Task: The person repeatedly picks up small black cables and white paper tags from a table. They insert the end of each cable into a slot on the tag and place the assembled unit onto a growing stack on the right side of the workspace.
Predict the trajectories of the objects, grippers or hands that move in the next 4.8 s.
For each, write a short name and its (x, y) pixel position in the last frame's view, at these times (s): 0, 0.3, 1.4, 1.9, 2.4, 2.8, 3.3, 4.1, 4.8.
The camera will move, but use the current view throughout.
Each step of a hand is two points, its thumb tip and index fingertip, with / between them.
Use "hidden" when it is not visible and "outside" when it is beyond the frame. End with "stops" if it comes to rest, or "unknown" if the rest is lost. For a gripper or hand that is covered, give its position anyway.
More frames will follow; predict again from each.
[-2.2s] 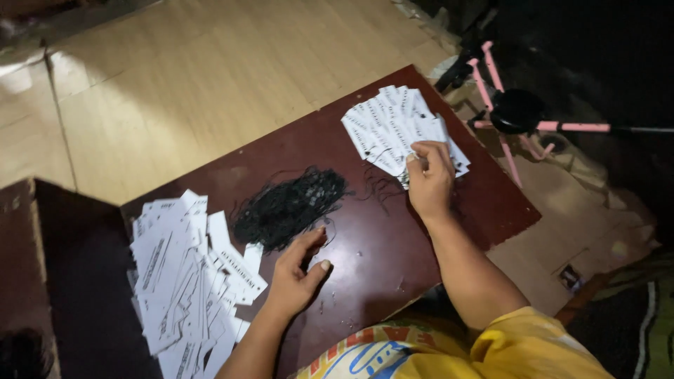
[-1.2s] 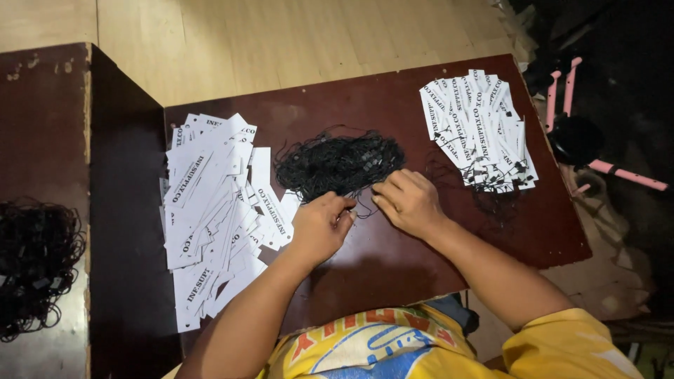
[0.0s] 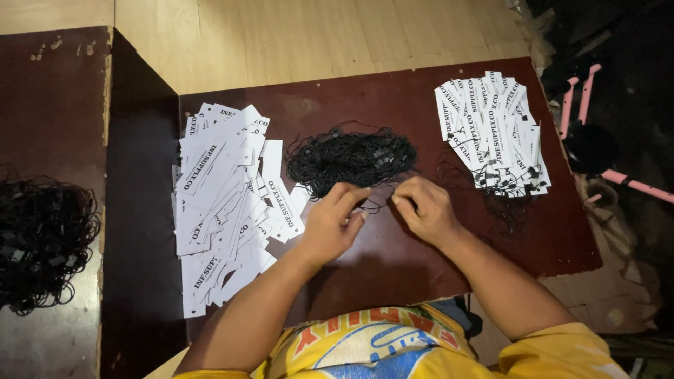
thin black tag cord: (379, 195) (378, 202) (372, 198) (375, 199) (378, 197) (371, 210) (371, 212) (370, 196) (365, 198)
left hand: (365, 215)/(372, 196) (369, 216)/(372, 207) (357, 205)/(356, 204) (357, 205)/(356, 204) (356, 206)/(355, 204) (366, 214)/(366, 215) (371, 214)/(363, 221) (347, 196)/(339, 200) (324, 183)/(320, 182)
right hand: (393, 195)/(395, 197) (394, 194)/(388, 192) (389, 195)/(386, 194) (389, 193)/(393, 197) (401, 186)/(405, 192) (379, 215)/(377, 204) (376, 218)/(381, 218) (394, 193)/(397, 203) (399, 190)/(403, 202)

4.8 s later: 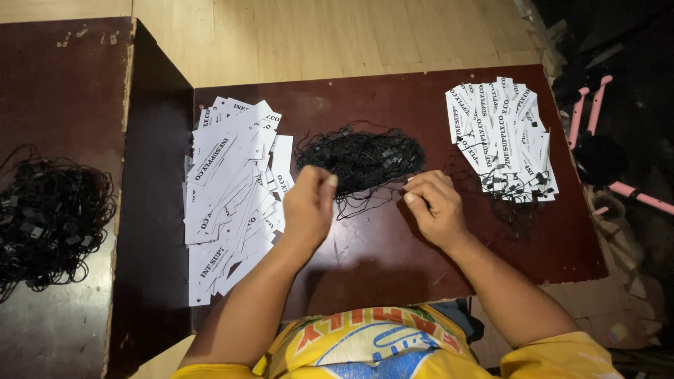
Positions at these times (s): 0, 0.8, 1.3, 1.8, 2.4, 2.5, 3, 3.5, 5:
white printed paper tag: (213, 161) (213, 161) (213, 161) (213, 161) (213, 161) (213, 161) (220, 160) (221, 156) (280, 176)
thin black tag cord: (373, 197) (375, 210) (378, 216) (378, 223) (375, 222) (372, 218) (323, 209) (318, 219) (323, 207)
left hand: (332, 180)/(329, 179) (359, 198)/(359, 195) (372, 216)/(375, 212) (380, 223)/(381, 203) (375, 210)/(372, 201) (348, 190)/(347, 180) (236, 153)/(217, 153) (226, 167)/(221, 162) (277, 159)/(294, 152)
right hand: (406, 190)/(410, 202) (391, 207)/(405, 204) (384, 224)/(386, 213) (380, 226)/(381, 226) (383, 217)/(383, 220) (383, 212)/(383, 216) (326, 208)/(330, 210) (320, 216)/(323, 221) (327, 200)/(328, 204)

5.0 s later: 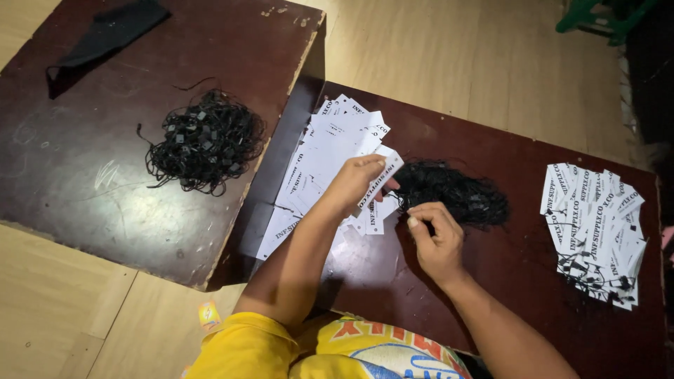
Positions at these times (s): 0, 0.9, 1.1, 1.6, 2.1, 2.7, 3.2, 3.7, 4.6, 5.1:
white printed paper tag: (377, 179) (390, 217) (390, 218) (397, 228) (399, 225) (398, 209) (411, 190) (434, 179) (437, 177) (463, 168)
thin black tag cord: (406, 221) (416, 220) (417, 222) (416, 218) (414, 217) (409, 216) (405, 210) (416, 222) (414, 202) (440, 215)
left hand: (382, 164)/(395, 164) (412, 209)/(421, 201) (414, 212)/(422, 205) (415, 206)/(415, 208) (413, 205)/(411, 211) (402, 189)/(405, 193) (386, 166)/(387, 168) (417, 208)/(414, 200) (396, 174)/(391, 183) (419, 215)/(416, 218)
right hand: (413, 215)/(412, 220) (421, 208)/(422, 210) (421, 208)/(422, 211) (422, 211)/(418, 217) (421, 212)/(420, 210) (419, 213)/(421, 210) (420, 210)/(422, 207) (436, 202)/(439, 199) (440, 201)/(442, 199) (464, 192)/(466, 191)

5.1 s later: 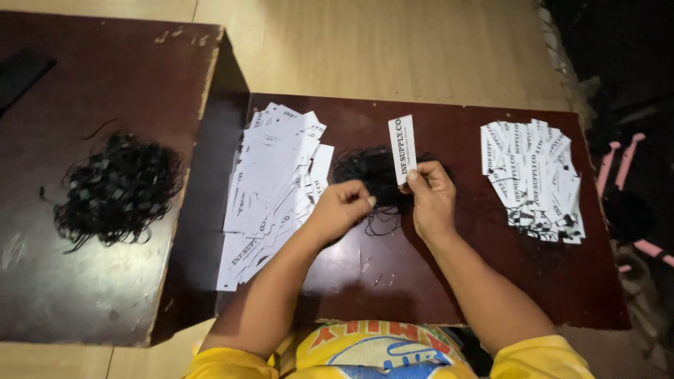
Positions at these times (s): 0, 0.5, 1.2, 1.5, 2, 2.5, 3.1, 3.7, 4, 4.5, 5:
white printed paper tag: (403, 149) (440, 132) (447, 126) (456, 125) (504, 162) (562, 172) (554, 170) (548, 161) stops
thin black tag cord: (392, 200) (424, 187) (425, 184) (434, 180) (478, 210) (526, 218) (520, 217) hidden hidden hidden hidden
left hand: (371, 205)/(369, 208) (390, 223)/(387, 224) (390, 228)/(386, 233) (390, 229)/(391, 232) (391, 236)/(396, 234) (382, 214)/(388, 206) (381, 219)/(385, 212) (382, 219)/(385, 213) (386, 219)/(389, 214) stops
right hand: (410, 172)/(412, 171) (436, 158)/(441, 156) (441, 154)/(446, 156) (450, 154)/(455, 156) (493, 190)/(498, 184) (552, 197)/(568, 189) (543, 197)/(555, 188) (531, 193)/(539, 183) (487, 192)/(488, 182) (458, 196)/(461, 192) (427, 210)/(421, 207)

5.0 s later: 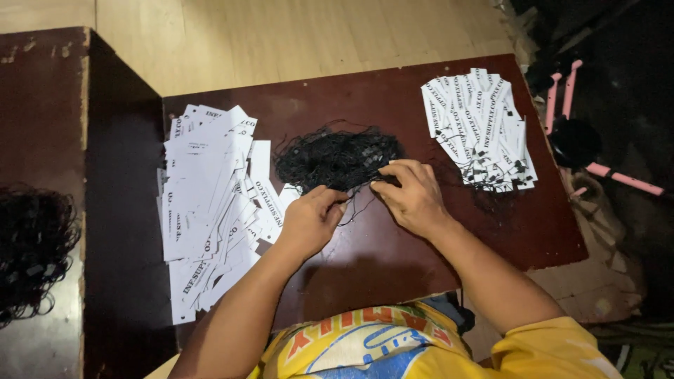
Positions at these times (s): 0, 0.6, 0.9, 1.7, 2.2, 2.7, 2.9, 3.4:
thin black tag cord: (357, 197) (365, 199) (375, 197) (367, 208) (361, 211) (363, 209) (357, 209) (346, 207)
left hand: (343, 207)/(347, 199) (356, 211)/(355, 208) (367, 216)/(372, 194) (359, 218)/(357, 211) (357, 214)/(353, 217) (353, 213)/(348, 214) (342, 211)/(339, 213) (327, 206)/(327, 207)
right hand: (381, 188)/(374, 187) (379, 192)/(380, 190) (381, 189)/(383, 192) (376, 197)/(385, 200) (368, 235)/(368, 196) (370, 247)/(374, 202) stops

